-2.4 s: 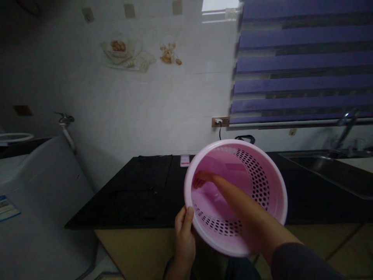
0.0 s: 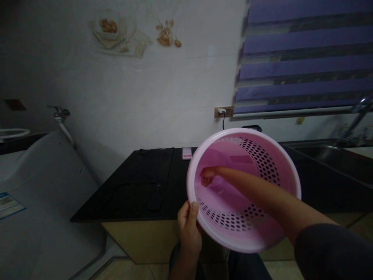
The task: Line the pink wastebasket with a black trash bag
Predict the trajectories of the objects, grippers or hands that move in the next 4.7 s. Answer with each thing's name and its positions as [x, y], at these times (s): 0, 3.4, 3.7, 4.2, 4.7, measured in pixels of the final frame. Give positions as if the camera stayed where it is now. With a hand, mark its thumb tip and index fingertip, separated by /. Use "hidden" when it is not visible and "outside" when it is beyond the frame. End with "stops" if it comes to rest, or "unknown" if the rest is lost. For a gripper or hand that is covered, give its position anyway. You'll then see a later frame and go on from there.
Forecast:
pink plastic wastebasket: [237, 187] [238, 187] [235, 184] [231, 181] [225, 179]
left hand: [195, 200]/[201, 201] [196, 198]/[203, 200] [195, 192]/[200, 195] [188, 183]/[192, 183] [177, 173]/[182, 173]

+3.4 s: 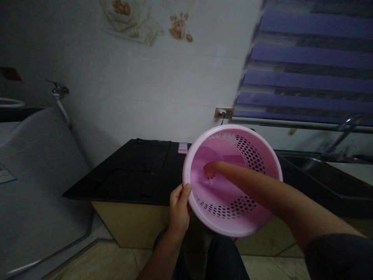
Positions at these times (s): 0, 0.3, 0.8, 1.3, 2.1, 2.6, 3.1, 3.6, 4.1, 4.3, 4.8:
pink plastic wastebasket: [227, 177] [225, 175] [222, 171] [217, 170] [207, 161] [203, 155] [199, 153] [198, 153] [198, 155] [198, 156] [198, 158]
left hand: [190, 182]/[195, 186] [189, 177]/[193, 182] [184, 169]/[187, 170] [175, 159]/[179, 160] [167, 146]/[170, 147] [169, 145]/[169, 144] [167, 140]/[168, 138] stops

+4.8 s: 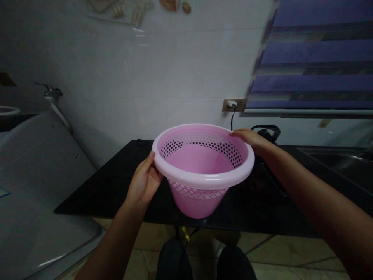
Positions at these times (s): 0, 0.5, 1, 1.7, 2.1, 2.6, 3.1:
left hand: [155, 151]/[159, 149] [153, 151]/[156, 148] [150, 152]/[153, 149] [150, 152]/[153, 151] [150, 151]/[152, 154] [139, 166]/[141, 167] [107, 175]/[109, 173]
right hand: [229, 135]/[225, 139] [229, 134]/[223, 138] [228, 133]/[222, 138] [229, 133]/[223, 130] stops

